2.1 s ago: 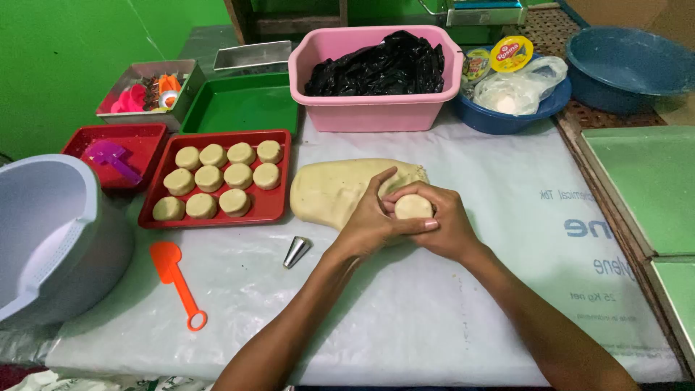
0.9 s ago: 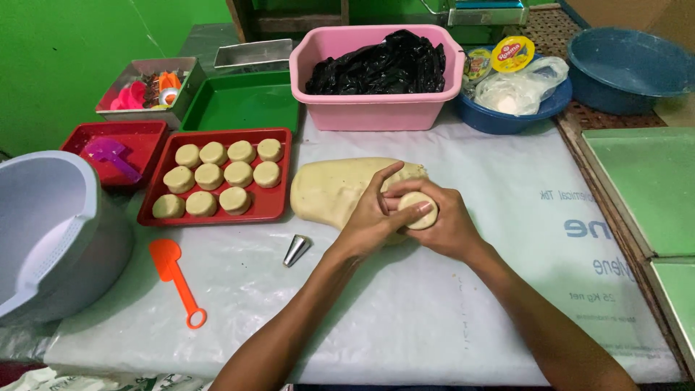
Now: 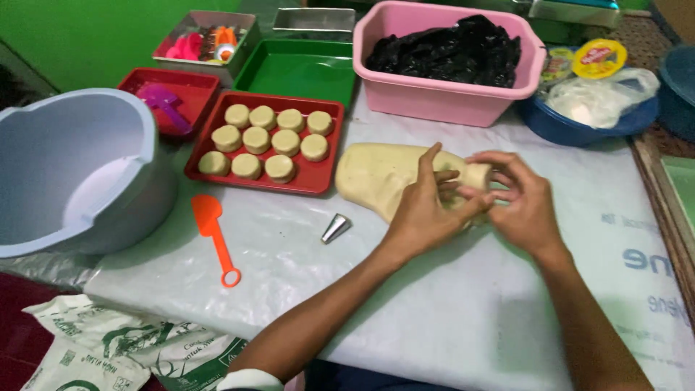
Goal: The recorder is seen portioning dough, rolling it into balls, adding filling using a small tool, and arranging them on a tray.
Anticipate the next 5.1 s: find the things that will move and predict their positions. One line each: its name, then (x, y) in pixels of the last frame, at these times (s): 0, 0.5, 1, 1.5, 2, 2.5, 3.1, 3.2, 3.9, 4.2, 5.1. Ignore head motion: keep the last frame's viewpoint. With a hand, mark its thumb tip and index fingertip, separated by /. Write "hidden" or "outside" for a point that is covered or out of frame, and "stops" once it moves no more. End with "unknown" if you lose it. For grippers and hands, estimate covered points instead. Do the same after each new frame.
round dough disc: (475, 178) (405, 150) (313, 166) (311, 175) (308, 176) (312, 175) stops
red tray of dough rounds: (268, 142) (268, 142) (268, 142) (268, 142) (268, 142) (268, 142) (268, 142) (268, 142) (272, 137) (268, 124) (308, 74)
left hand: (483, 203)/(437, 146) (456, 257)/(461, 235) (451, 289)/(451, 273) (447, 297)/(439, 287) (445, 302)/(431, 292) (444, 302)/(429, 293) (432, 299)/(437, 290) (421, 263)/(421, 261) (257, 171)/(242, 188) (242, 141)/(248, 157) (310, 144)/(303, 148)
right hand: (464, 196)/(475, 156) (395, 176)/(393, 136) (308, 183)/(300, 157) (299, 178)/(303, 166) (299, 177)/(304, 164) (298, 173)/(295, 163) (318, 139)/(329, 130) (328, 127)/(341, 121) (333, 104)/(341, 124) (319, 76)/(331, 105) (383, 43)/(373, 66)

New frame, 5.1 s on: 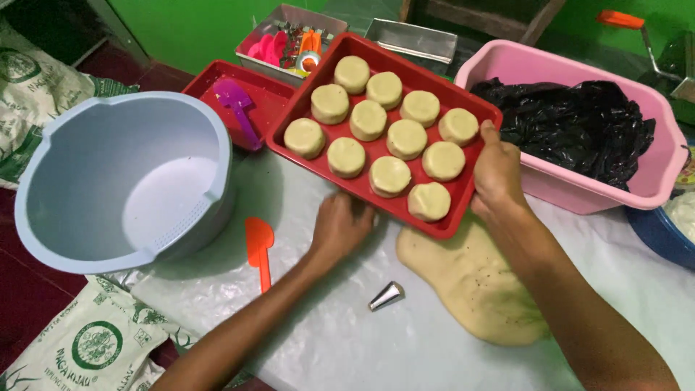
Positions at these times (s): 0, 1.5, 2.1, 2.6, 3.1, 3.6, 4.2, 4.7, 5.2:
red tray of dough rounds: (387, 134) (345, 154) (349, 119) (356, 110) (358, 109) (361, 105) (362, 107) (365, 103) (371, 101)
green plastic tray: hidden (327, 206) (321, 209) stops
left hand: (369, 211)/(359, 209) (313, 223)/(299, 228) (291, 242)/(281, 244) (288, 242)/(275, 243) (288, 242)/(276, 242) (288, 242)/(275, 242) (287, 246)/(274, 245) stops
right hand: (491, 122)/(468, 144) (423, 132)/(415, 148) (425, 114)/(415, 128) (426, 102)/(422, 118) (414, 114)/(410, 122) (377, 147)/(381, 135) (369, 145)/(370, 146) (357, 142)/(366, 144) (372, 141)/(374, 142)

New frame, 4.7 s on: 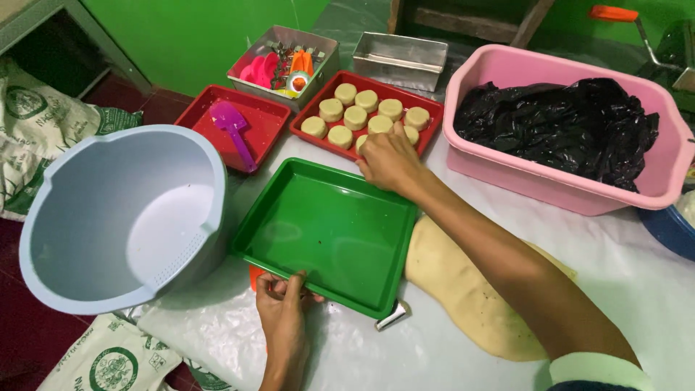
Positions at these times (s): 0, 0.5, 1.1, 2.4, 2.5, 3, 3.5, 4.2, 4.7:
green plastic tray: (327, 236) (330, 234) (328, 224) (351, 274) stops
small lump of dough: hidden hidden hidden hidden hidden hidden (620, 326) (634, 358) (655, 369)
left hand: (300, 274)/(287, 274) (299, 273)/(286, 276) (304, 278)/(280, 275) (638, 366)/(608, 310) (652, 383)/(611, 318) outside/(617, 315) (637, 386)/(609, 311) (597, 360)/(596, 304) (601, 361)/(596, 304)
right hand: (364, 162)/(372, 163) (378, 159)/(380, 161) (511, 276)/(517, 251) (595, 302)/(588, 307) (602, 299)/(593, 307) (630, 298)/(603, 320) (651, 293)/(626, 321) outside/(615, 348) outside/(637, 370)

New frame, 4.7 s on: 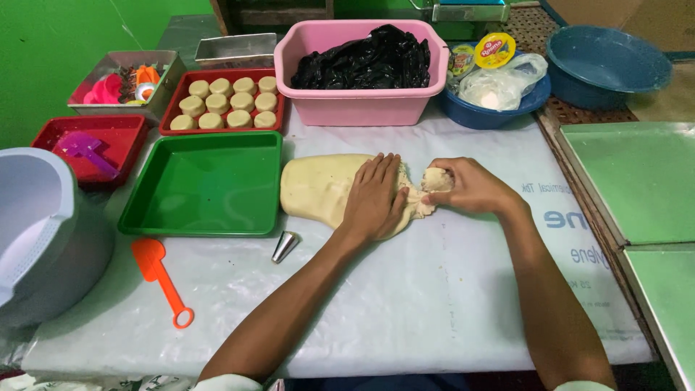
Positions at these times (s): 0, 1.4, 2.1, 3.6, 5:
small lump of dough: (437, 180) (375, 188) (360, 193) (377, 194) (367, 184)
left hand: (408, 189)/(398, 159) (394, 169)/(398, 154) (340, 152)/(361, 166) (378, 173)/(399, 160) (393, 176)/(397, 173)
right hand: (431, 204)/(431, 187) (388, 191)/(392, 182) (377, 204)/(382, 172) (377, 198)/(364, 178) (439, 200)/(440, 207)

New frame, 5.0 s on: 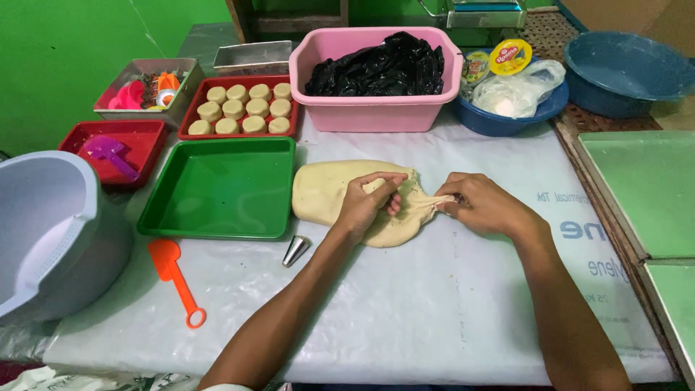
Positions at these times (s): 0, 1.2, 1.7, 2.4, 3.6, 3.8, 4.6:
small lump of dough: (376, 189) (374, 182) (370, 181) (361, 186) (386, 198) (404, 200) (445, 198)
left hand: (402, 181)/(405, 179) (387, 182)/(397, 166) (384, 175)/(395, 163) (379, 156)/(381, 201) (381, 168)/(393, 161) (368, 165)/(413, 172) (375, 163)/(411, 169)
right hand: (447, 206)/(448, 213) (419, 183)/(414, 165) (420, 189)/(411, 170) (418, 188)/(409, 171) (405, 191)/(410, 161) (384, 219)/(390, 170) (459, 160)/(442, 210)

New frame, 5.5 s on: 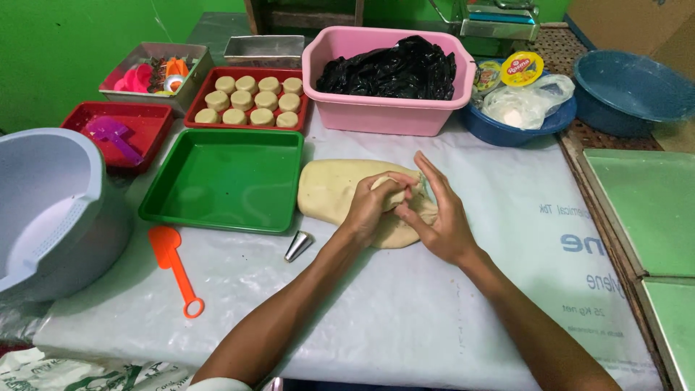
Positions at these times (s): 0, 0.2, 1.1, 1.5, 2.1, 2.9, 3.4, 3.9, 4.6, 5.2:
small lump of dough: (391, 191) (378, 193) (379, 186) (381, 188) (431, 203) (448, 207) (398, 192) (382, 196) (381, 188) (390, 200)
left hand: (402, 179)/(413, 179) (402, 169)/(396, 202) (400, 171)/(395, 205) (410, 179)/(403, 207) (381, 154)/(420, 198) (398, 166)/(426, 185) (422, 191)/(427, 169) (382, 153)/(395, 203) (404, 183)/(403, 196) (389, 176)/(408, 172)
right hand: (397, 210)/(416, 159) (409, 203)/(413, 161) (418, 191)/(409, 177) (417, 194)/(410, 177) (406, 204)/(412, 173) (453, 172)/(440, 215) (397, 211)/(407, 162) (424, 194)/(423, 157) (428, 185)/(418, 171) (424, 186)/(418, 171)

